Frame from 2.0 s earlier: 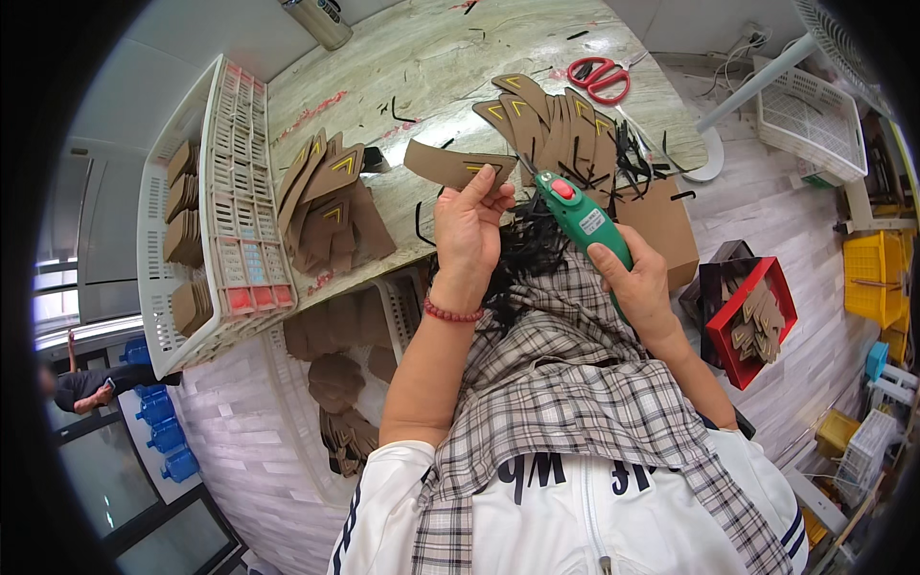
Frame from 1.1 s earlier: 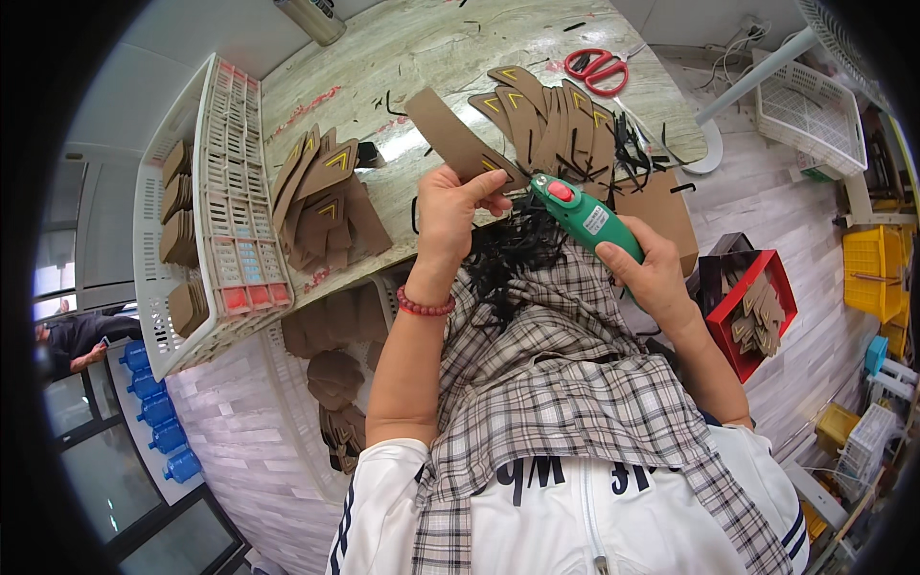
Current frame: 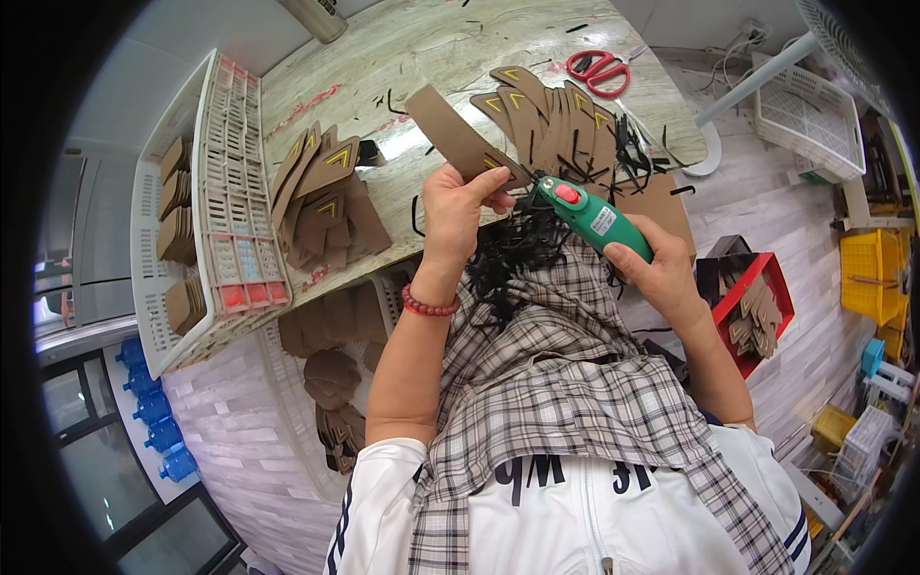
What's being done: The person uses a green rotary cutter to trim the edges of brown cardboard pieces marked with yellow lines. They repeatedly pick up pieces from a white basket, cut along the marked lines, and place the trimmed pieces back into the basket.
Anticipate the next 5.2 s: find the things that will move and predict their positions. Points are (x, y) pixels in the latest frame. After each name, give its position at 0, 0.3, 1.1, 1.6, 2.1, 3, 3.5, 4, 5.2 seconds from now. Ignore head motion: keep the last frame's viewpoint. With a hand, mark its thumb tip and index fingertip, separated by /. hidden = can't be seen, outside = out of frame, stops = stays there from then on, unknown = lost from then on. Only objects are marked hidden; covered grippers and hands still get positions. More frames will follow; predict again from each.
green electric cutter: (594, 217) (591, 217) (585, 200) (647, 212) (604, 204) (583, 190) (592, 184) (590, 189) (595, 194)
brown piece with yellow chevron: (461, 141) (464, 144) (319, 165) stops
fanned stack of brown pieces: (548, 125) (548, 125) (548, 125) (536, 121) (438, 137) stops
brown piece with yellow chevron: hidden hidden hidden hidden (489, 131) (513, 135) (532, 146) (513, 154) (507, 174)
left hand: (502, 168)/(500, 170) (506, 172)/(503, 172) (357, 166)/(361, 162) (581, 145)/(573, 102) (490, 140)/(470, 114) (491, 115)/(487, 115) (517, 132)/(515, 132) (504, 137)/(509, 131) (506, 159)/(502, 158)
right hand: (608, 250)/(612, 229) (605, 249)/(611, 227) (596, 229)/(596, 215) (653, 235)/(649, 226) (608, 223)/(608, 217) (591, 220)/(595, 207) (596, 214)/(599, 201) (600, 219)/(600, 203) (605, 224)/(608, 205)

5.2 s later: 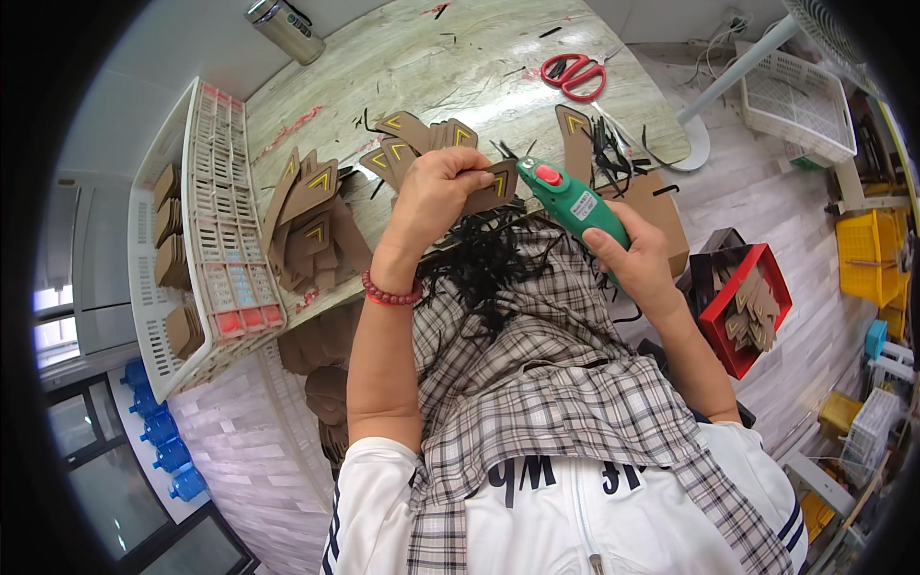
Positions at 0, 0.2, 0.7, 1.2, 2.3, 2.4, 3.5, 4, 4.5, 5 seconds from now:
green electric cutter: (575, 203) (610, 186) (645, 201) (603, 198) (613, 196) (613, 196) (636, 188) (616, 221) (603, 220) (605, 222)
brown piece with yellow chevron: (484, 190) (473, 153) (483, 165) stops
brown piece with yellow chevron: (576, 141) (576, 141) (572, 131) (554, 135) (558, 162) (558, 162) (513, 133) (516, 117) (502, 129) (510, 114)
left hand: (484, 174)/(480, 173) (475, 132)/(479, 129) (562, 131)/(545, 122) (516, 113)/(519, 112) (538, 136)/(543, 134) (538, 137)/(543, 135) (489, 115)/(488, 116) (523, 156)/(519, 150) (528, 154)/(517, 142) (529, 161)/(529, 156)
right hand: (585, 233)/(589, 212) (615, 212)/(613, 205) (651, 218)/(644, 224) (608, 223)/(609, 220) (618, 224)/(616, 218) (619, 223)/(617, 218) (639, 220)/(633, 209) (620, 248)/(620, 238) stops

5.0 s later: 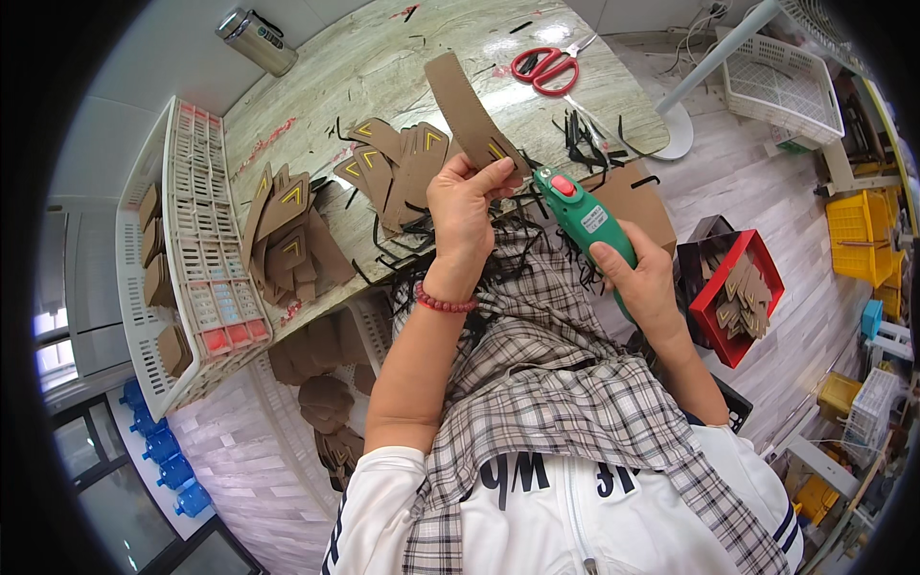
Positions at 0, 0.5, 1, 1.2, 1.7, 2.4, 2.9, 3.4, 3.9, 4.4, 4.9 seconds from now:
green electric cutter: (585, 218) (584, 200) (593, 200) (572, 203) (542, 198) (505, 193) (525, 187) (530, 193) (536, 185) (544, 191) (550, 182)
brown piece with yellow chevron: (469, 115) (482, 126) (463, 143) stops
brown piece with yellow chevron: hidden hidden hidden (432, 139) (432, 140) (424, 151) (458, 160) (458, 158) (474, 168) (450, 157) (462, 170)
left hand: (504, 160)/(503, 155) (526, 166)/(524, 161) (438, 139)/(421, 138) (438, 141)/(414, 138) (428, 124)/(421, 129) (387, 133)/(374, 136) (425, 138)/(414, 140) (425, 136)/(413, 140) (447, 142)/(435, 144) (438, 135)/(434, 124) (462, 146)/(463, 136)
right hand: (595, 247)/(598, 232) (594, 227)/(596, 217) (600, 226)/(599, 217) (580, 230)/(582, 221) (553, 224)/(556, 214) (514, 224)/(524, 207) (532, 218)/(536, 208) (537, 224)/(544, 209) (544, 217)/(549, 202) (553, 223)/(555, 203) (562, 214)/(562, 201)

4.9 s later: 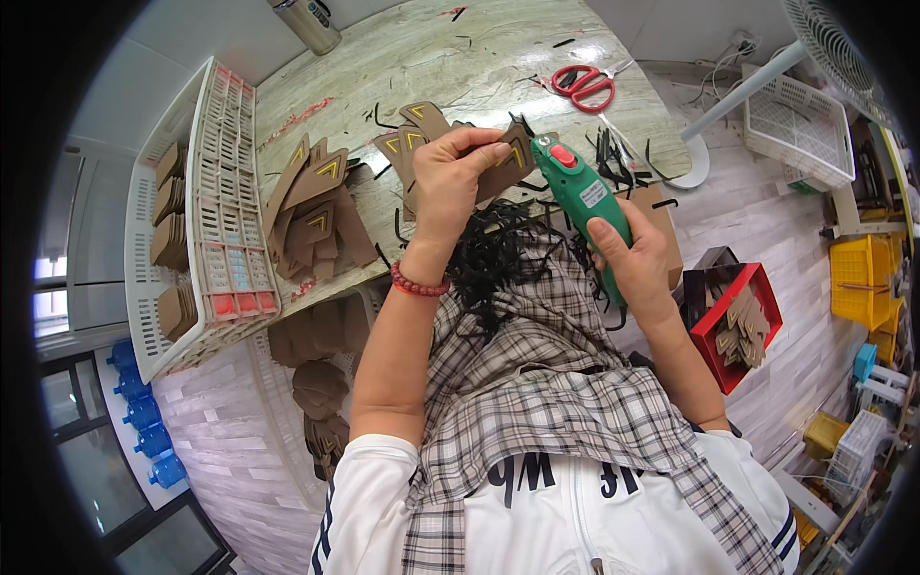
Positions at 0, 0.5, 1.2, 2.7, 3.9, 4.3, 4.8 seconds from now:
green electric cutter: (582, 191) (626, 192) (552, 170) (577, 183) (591, 212) (584, 215) (589, 209)
brown piece with yellow chevron: (497, 170) (482, 136) stops
brown piece with yellow chevron: (428, 119) (435, 110) (444, 98) (493, 142) (493, 111) (483, 110) (501, 117)
left hand: (504, 146)/(505, 137) (459, 116)/(444, 110) (433, 88)/(422, 80) (490, 130)/(493, 121) (501, 149)/(496, 142) (502, 138)/(495, 131) (516, 144)/(510, 141)
right hand: (591, 222)/(590, 211) (633, 215)/(629, 215) (557, 198)/(561, 191) (586, 211)/(585, 201) (597, 238)/(599, 229) stops

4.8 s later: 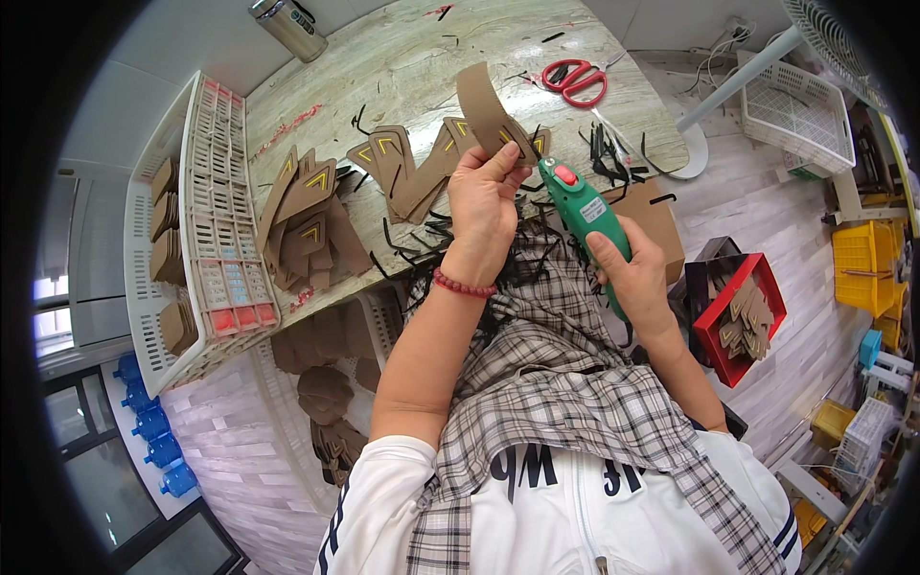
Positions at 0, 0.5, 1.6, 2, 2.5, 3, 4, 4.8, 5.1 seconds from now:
green electric cutter: (585, 208) (593, 191) (573, 202) (550, 199) (542, 196) (561, 190) (569, 186) (583, 198) (602, 195)
brown piece with yellow chevron: (490, 118) (520, 123) (531, 125) stops
brown piece with yellow chevron: (425, 178) (425, 178) (451, 155) (421, 136) (454, 140) (493, 157) (487, 163) (476, 169) (434, 95)
left hand: (508, 144)/(501, 141) (539, 158)/(534, 155) (434, 150)/(434, 152) (409, 143)/(401, 139) (432, 125)/(425, 124) (474, 137)/(467, 138) (486, 148)/(486, 135) (484, 149)/(486, 144) (418, 113)/(419, 113)
right hand: (591, 237)/(593, 227) (599, 218)/(600, 212) (579, 228)/(581, 221) (557, 226)/(564, 217) (547, 226)/(553, 213) (567, 219)/(569, 211) (578, 218)/(579, 208) (595, 226)/(597, 206) (607, 222)/(605, 211)

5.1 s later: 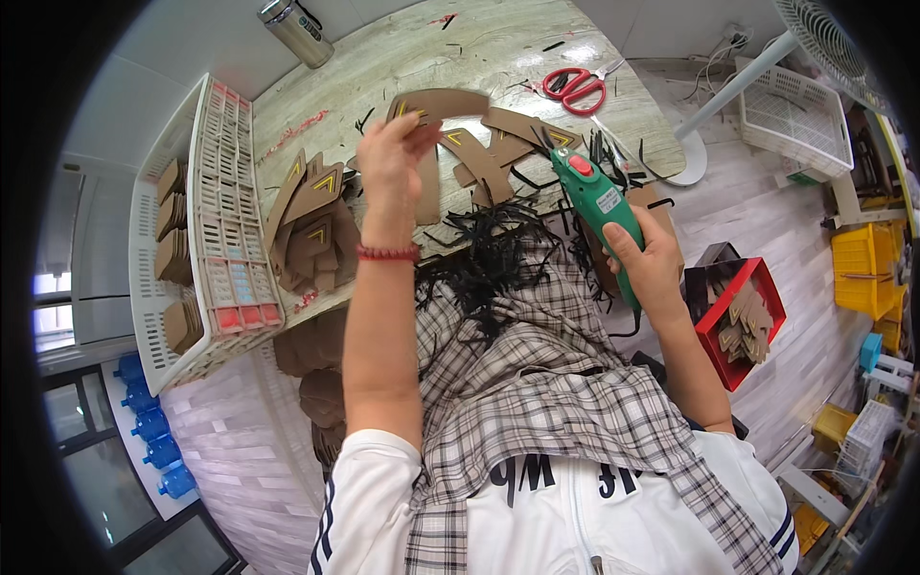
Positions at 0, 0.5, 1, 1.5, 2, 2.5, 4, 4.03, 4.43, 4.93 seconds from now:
green electric cutter: (599, 200) (579, 221) (580, 220) (583, 219) (588, 208) (601, 189) (548, 203) (549, 203) (558, 202) (565, 201)
brown piece with yellow chevron: (438, 103) (458, 150) (461, 138) (484, 135) (506, 130) (531, 113) (503, 135) stops
brown piece with yellow chevron: (418, 176) (418, 176) (418, 176) (418, 176) (418, 176) (418, 176) (460, 163) (461, 164) (486, 177) (476, 178)
left hand: (422, 121)/(423, 121) (488, 163)/(484, 159) (496, 165)/(495, 163) (512, 172)/(515, 171) (533, 167)/(535, 166) (551, 148)/(551, 148) (447, 135)/(449, 136) (450, 136)/(452, 137) (476, 147)/(480, 146) (483, 150)/(489, 150)
right hand: (604, 226)/(603, 216) (585, 250)/(588, 238) (588, 249)/(590, 239) (590, 246)/(592, 234) (595, 233)/(595, 228) (608, 209)/(605, 214) (555, 230)/(559, 223) (556, 231)/(560, 224) (564, 229)/(567, 224) (574, 230)/(576, 220)

